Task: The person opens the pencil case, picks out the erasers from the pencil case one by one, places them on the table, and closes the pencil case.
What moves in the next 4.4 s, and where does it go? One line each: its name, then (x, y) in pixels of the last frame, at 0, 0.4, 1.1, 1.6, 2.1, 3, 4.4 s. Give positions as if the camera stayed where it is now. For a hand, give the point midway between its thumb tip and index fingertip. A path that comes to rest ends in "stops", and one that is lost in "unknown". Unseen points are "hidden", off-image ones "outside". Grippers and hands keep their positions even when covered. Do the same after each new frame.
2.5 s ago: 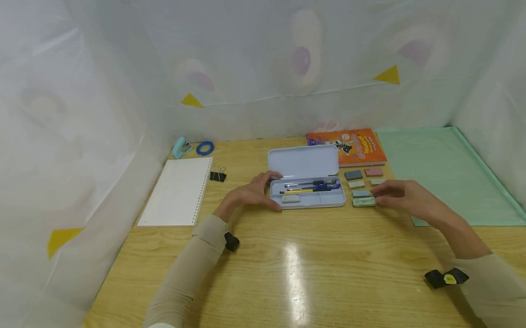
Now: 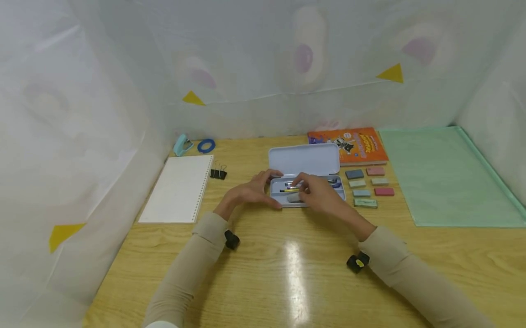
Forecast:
white-grey eraser: (294, 198) (302, 195) (356, 186) (387, 193) (390, 199) stops
right hand: (299, 190) (308, 191) (364, 182) (396, 189) (402, 196) (366, 161) (306, 190)

